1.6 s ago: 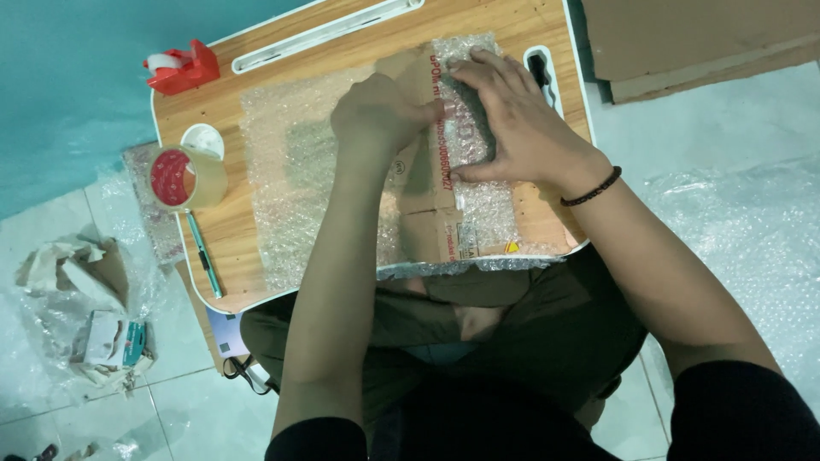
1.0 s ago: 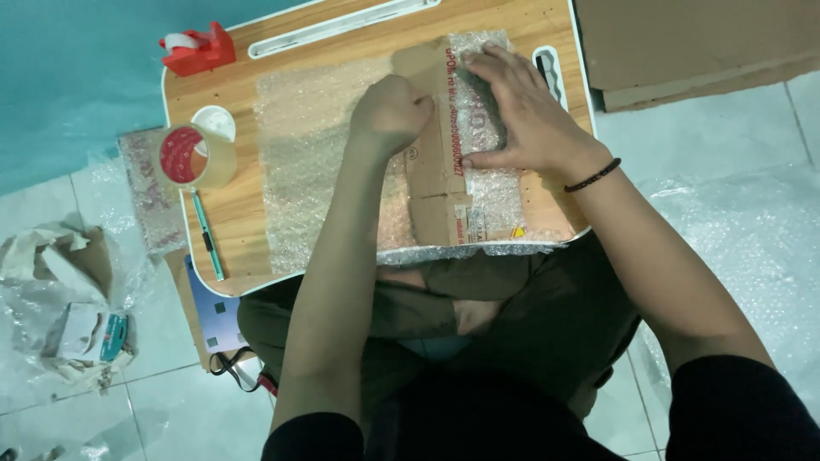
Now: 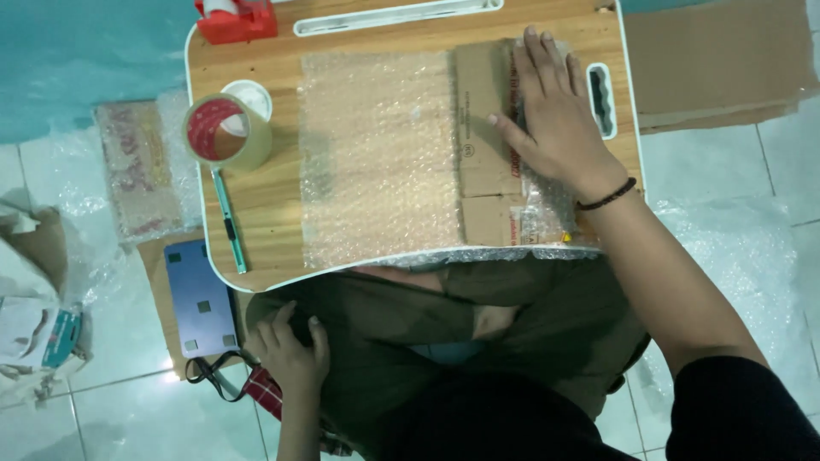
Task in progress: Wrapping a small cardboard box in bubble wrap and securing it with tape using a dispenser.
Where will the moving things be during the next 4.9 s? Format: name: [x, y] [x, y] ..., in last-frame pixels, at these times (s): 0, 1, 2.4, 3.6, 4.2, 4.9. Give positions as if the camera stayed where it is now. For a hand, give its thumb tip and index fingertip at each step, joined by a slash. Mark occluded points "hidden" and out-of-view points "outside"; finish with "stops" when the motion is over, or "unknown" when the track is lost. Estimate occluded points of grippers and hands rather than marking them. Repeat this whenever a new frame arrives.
flat printed cardboard box: [510, 143] [524, 139] stops
bubble wrap sheet: [433, 154] [451, 149] [469, 129] [522, 132] [526, 140] [527, 136]
left hand: [312, 320]/[290, 305] [297, 261]/[289, 251] [429, 154]/[422, 81] [621, 180]/[598, 172] [451, 127]/[434, 107] [488, 137]/[466, 101]
right hand: [497, 116]/[520, 46] [597, 188]/[609, 158] [523, 179]/[561, 120] [624, 128]/[621, 100] [601, 150]/[616, 109] [595, 150]/[611, 107]

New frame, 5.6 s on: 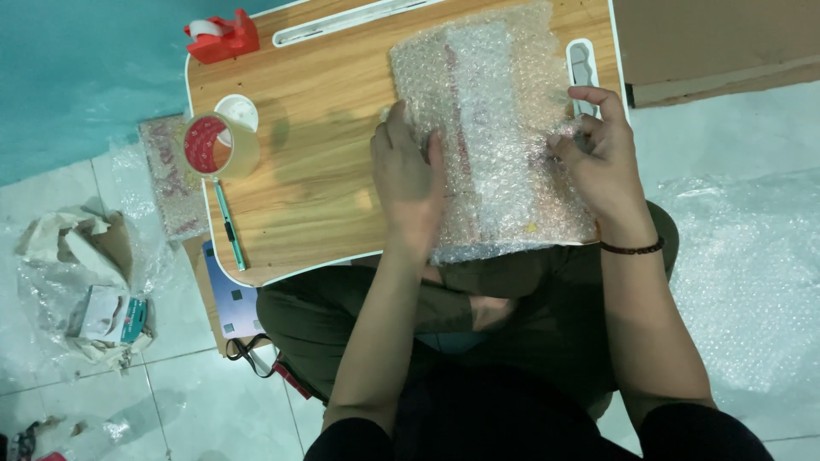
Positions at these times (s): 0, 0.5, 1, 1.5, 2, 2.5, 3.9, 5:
flat printed cardboard box: [468, 138] [470, 141] [444, 170] [447, 174] [441, 171] stops
bubble wrap sheet: [487, 133] [491, 136] [456, 151] [447, 152] [436, 141] [421, 179] [440, 143] [438, 146]
left hand: [434, 136]/[402, 106] [442, 56]/[423, 7] [369, 138]/[347, 147] [350, 155]/[331, 156] [326, 129]/[323, 121] [277, 148]/[289, 158] [346, 81]/[342, 91] [489, 68]/[470, 13]
right hand: [555, 143]/[568, 94] [557, 144]/[569, 93] [557, 125]/[565, 73] [613, 116]/[634, 99] [577, 126]/[578, 101] [562, 143]/[571, 110] [544, 119]/[553, 107] [560, 128]/[558, 117]

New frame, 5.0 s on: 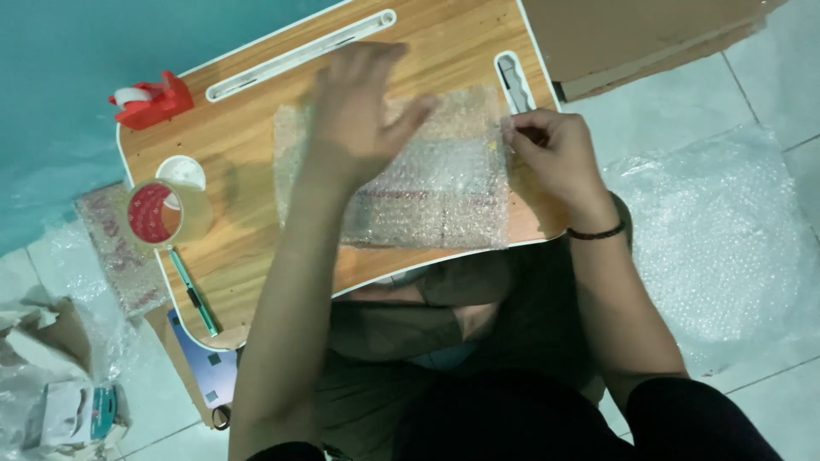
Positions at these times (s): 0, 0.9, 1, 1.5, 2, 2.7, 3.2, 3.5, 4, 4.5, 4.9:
flat printed cardboard box: [400, 192] [400, 192] [400, 192] [400, 192] [400, 192] [417, 217] [416, 216] [421, 217] [420, 214] [421, 212] [424, 209]
bubble wrap sheet: [397, 172] [414, 164] [412, 163] [415, 165] [409, 161] [405, 194] [403, 197] [408, 200] [407, 196] stops
left hand: [432, 95]/[404, 46] [477, 88]/[480, 87] [478, 78]/[483, 76] [481, 84]/[480, 90] [359, 54]/[344, 42] [301, 194]/[283, 153] [312, 211]/[280, 179] [311, 205]/[284, 182] [311, 200]/[286, 184] [319, 204]/[311, 213] [314, 200]/[311, 211]
right hand: [508, 136]/[504, 126] [514, 147]/[503, 136] [512, 151]/[501, 144] [538, 156]/[512, 135] [497, 146]/[522, 94] [482, 135]/[498, 80] [479, 139]/[485, 88] [487, 131]/[490, 100] [475, 150]/[484, 93] [477, 146]/[486, 95] [477, 140]/[502, 133]

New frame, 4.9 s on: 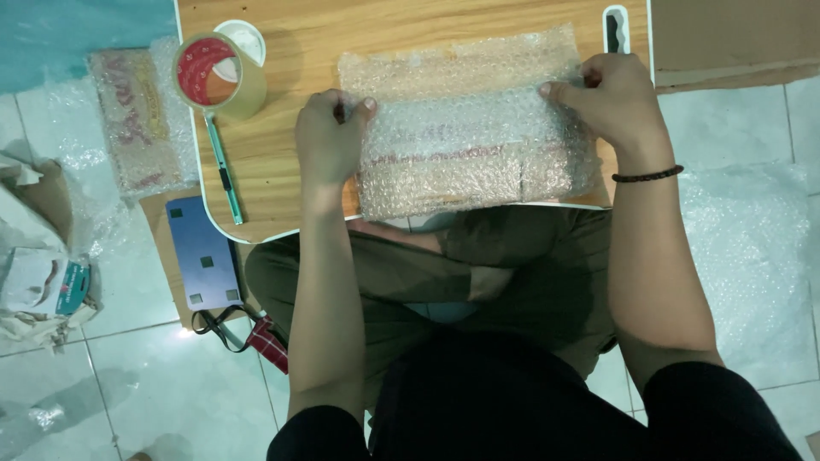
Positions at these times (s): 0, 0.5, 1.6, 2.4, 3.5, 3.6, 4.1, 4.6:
flat printed cardboard box: [471, 151] [474, 148] [475, 158] [455, 128] [451, 114] [448, 108] [428, 126] [413, 132]
bubble wrap sheet: [469, 125] [471, 117] [475, 123] [455, 135] [452, 117] [450, 111] [430, 129] [416, 131]
left hand: [367, 106]/[358, 119] [363, 102]/[364, 113] [355, 103]/[363, 122] [349, 168]/[349, 169] [361, 126]/[342, 132] [370, 105]/[312, 86] [466, 107]/[430, 54] [486, 154]/[454, 88]
right hand: [551, 91]/[577, 91] [568, 84]/[570, 68] [586, 88]/[587, 96] [539, 197]/[548, 199] [529, 186]/[554, 73] [522, 192]/[538, 73] [422, 248]/[456, 163] [475, 202]/[466, 75]

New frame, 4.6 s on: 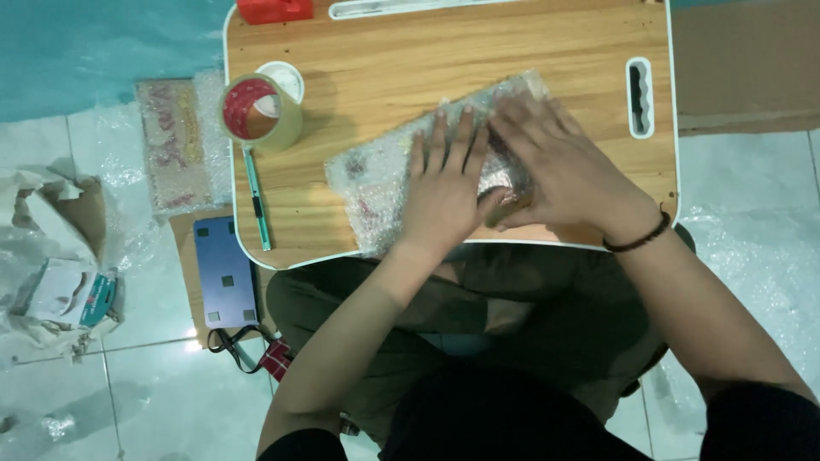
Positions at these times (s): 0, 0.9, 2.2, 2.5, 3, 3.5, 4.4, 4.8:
flat printed cardboard box: [442, 166] [450, 176] stops
bubble wrap sheet: [442, 164] [450, 173] stops
left hand: [507, 189]/[479, 126] [456, 248]/[388, 154] [454, 237]/[397, 150] [454, 233]/[390, 153] [453, 229]/[390, 157] [453, 230]/[391, 160] [452, 237]/[387, 168] [459, 232]/[414, 160]
right hand: [496, 234]/[494, 115] [483, 237]/[500, 142] [482, 231]/[522, 131] [483, 231]/[522, 138] [479, 235]/[519, 137] [481, 232]/[519, 140] [491, 234]/[524, 145] [481, 237]/[491, 150]

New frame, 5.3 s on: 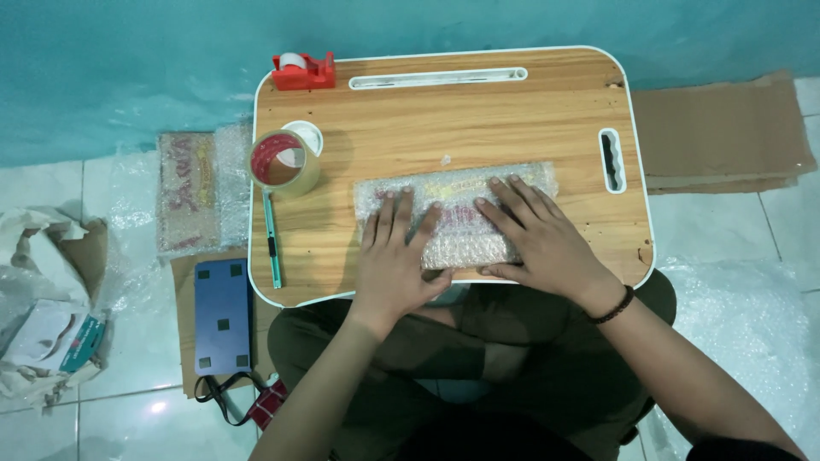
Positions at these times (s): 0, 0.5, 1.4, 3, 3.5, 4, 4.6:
red tape dispenser: [304, 72] [304, 72] [304, 72] [304, 72] [304, 72] [304, 72] [322, 73]
left hand: [452, 272]/[437, 204] [454, 273]/[408, 207] [454, 272]/[407, 206] [362, 285]/[362, 256] [363, 325]/[371, 315] [363, 314]/[361, 309] [367, 311]/[364, 305]
right hand: [482, 273]/[476, 203] [486, 270]/[499, 202] [485, 270]/[510, 193] [582, 256]/[559, 260] outside [362, 146]/[357, 129] [363, 90]/[358, 66]

